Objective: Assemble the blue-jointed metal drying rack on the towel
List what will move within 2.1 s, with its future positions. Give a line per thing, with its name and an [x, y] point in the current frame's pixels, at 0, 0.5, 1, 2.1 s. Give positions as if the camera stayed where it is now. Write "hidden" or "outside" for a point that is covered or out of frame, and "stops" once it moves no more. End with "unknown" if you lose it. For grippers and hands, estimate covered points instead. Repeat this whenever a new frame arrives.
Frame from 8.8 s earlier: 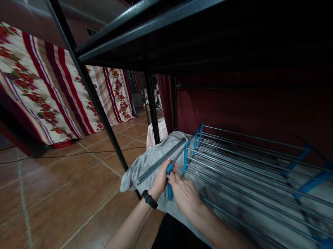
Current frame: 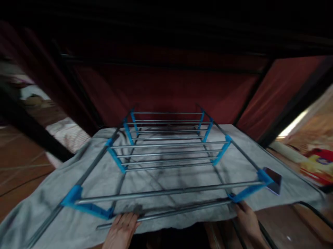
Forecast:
blue-jointed metal drying rack: [169, 152] [169, 152] [169, 152] [169, 160]
gray metal rod: [166, 214] [184, 214] [179, 213] [177, 213]

